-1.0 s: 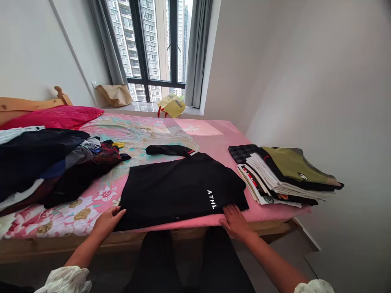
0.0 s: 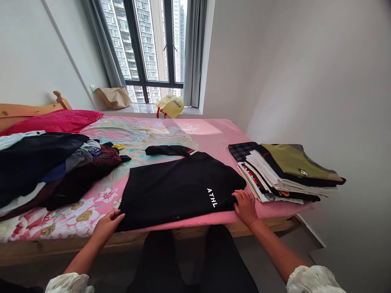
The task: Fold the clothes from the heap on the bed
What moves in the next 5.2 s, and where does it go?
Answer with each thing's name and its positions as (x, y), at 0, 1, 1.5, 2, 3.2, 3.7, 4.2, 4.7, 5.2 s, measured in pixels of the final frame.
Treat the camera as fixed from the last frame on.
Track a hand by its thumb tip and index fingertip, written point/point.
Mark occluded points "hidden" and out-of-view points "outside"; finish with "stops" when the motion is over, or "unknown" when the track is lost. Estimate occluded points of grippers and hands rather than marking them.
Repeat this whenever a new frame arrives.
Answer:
left hand: (125, 214)/(123, 214) (122, 218)/(121, 214) (128, 221)/(128, 212) (151, 214)/(155, 205) (131, 207)/(126, 204) (127, 203)/(126, 201) (146, 214)/(146, 201) (148, 189)/(148, 183) (144, 176)/(143, 171)
right hand: (237, 202)/(232, 196) (238, 201)/(233, 198) (242, 199)/(237, 195) (192, 203)/(190, 193) (198, 201)/(199, 190) (195, 198)/(196, 188) (190, 204)/(191, 192) (179, 200)/(178, 191) (181, 201)/(178, 189)

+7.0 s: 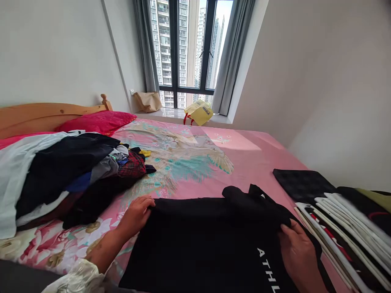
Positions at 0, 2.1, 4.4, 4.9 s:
black long-sleeved shirt with white lettering: (217, 243) (223, 229) (217, 236) (216, 246)
left hand: (149, 209)/(154, 207) (238, 261)/(242, 260) (250, 284)/(238, 254) unknown
right hand: (277, 224)/(274, 223) (274, 199)/(268, 201) (257, 205)/(257, 197) (266, 216)/(256, 205)

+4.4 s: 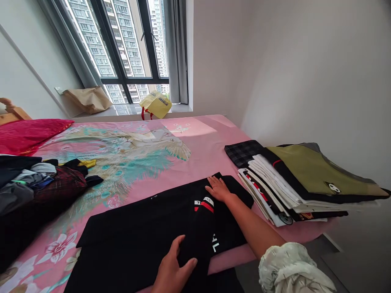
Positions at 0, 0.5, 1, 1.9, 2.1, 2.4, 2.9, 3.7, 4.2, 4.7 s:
black long-sleeved shirt with white lettering: (168, 230) (167, 240) (170, 245) (170, 242) (176, 235) (175, 241) (180, 238) (174, 240) (177, 234) hidden
right hand: (206, 187)/(208, 179) (209, 195)/(202, 188) (208, 237)/(202, 240) (213, 204)/(210, 197) (222, 219)/(219, 213) (191, 243)/(184, 240) (174, 250)/(170, 234) outside (183, 263)/(174, 258) (184, 247)/(174, 231)

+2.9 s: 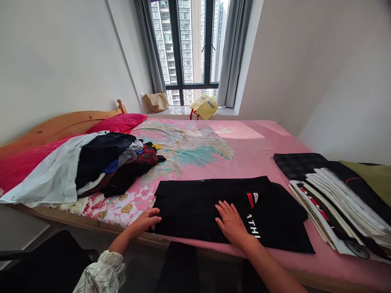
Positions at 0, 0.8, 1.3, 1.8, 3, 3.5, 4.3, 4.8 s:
black long-sleeved shirt with white lettering: (225, 211) (222, 208) (220, 209) hidden (212, 206) (210, 205) (230, 210) (227, 211)
left hand: (161, 217)/(158, 219) (180, 175)/(177, 175) (169, 184)/(166, 185) unknown
right hand: (218, 218)/(215, 206) (228, 244)/(219, 240) (230, 225)/(222, 219) (226, 219)/(220, 205) (258, 192)/(256, 193) (265, 179)/(270, 179) (231, 184)/(229, 179) (223, 201)/(220, 194)

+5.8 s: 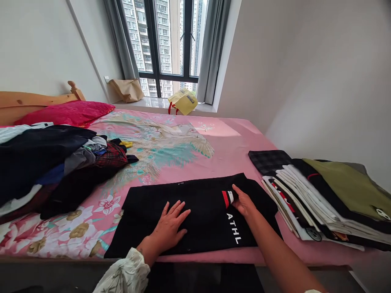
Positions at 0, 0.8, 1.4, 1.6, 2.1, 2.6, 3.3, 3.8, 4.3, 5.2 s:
black long-sleeved shirt with white lettering: (197, 214) (206, 217) (203, 217) (202, 215) (204, 217) (203, 216) (204, 214) (193, 216) (183, 219) (191, 221)
left hand: (182, 229)/(191, 211) (159, 220)/(159, 204) (132, 225)/(124, 232) (132, 227)/(124, 234) (139, 207)/(133, 207) (137, 219)/(133, 217) (136, 208)/(122, 214) (136, 203)/(127, 208) unknown
right hand: (231, 185)/(232, 189) (243, 186)/(249, 183) (219, 235)/(215, 229) (233, 223)/(234, 214) (230, 225)/(230, 214) (230, 224)/(230, 213) (229, 224)/(229, 213) (231, 220)/(230, 209) (263, 224)/(263, 211) (270, 227)/(270, 219)

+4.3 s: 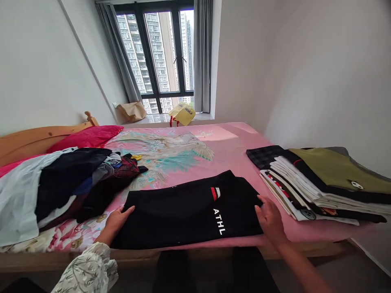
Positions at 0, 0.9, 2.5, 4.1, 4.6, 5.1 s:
black long-sleeved shirt with white lettering: (191, 212) (198, 213) (201, 213) hidden (198, 213) (199, 217)
right hand: (258, 207)/(258, 197) (269, 213)/(269, 207) (270, 214)/(268, 207) (224, 203)/(221, 194) (160, 204)/(167, 194) (154, 208)/(160, 198)

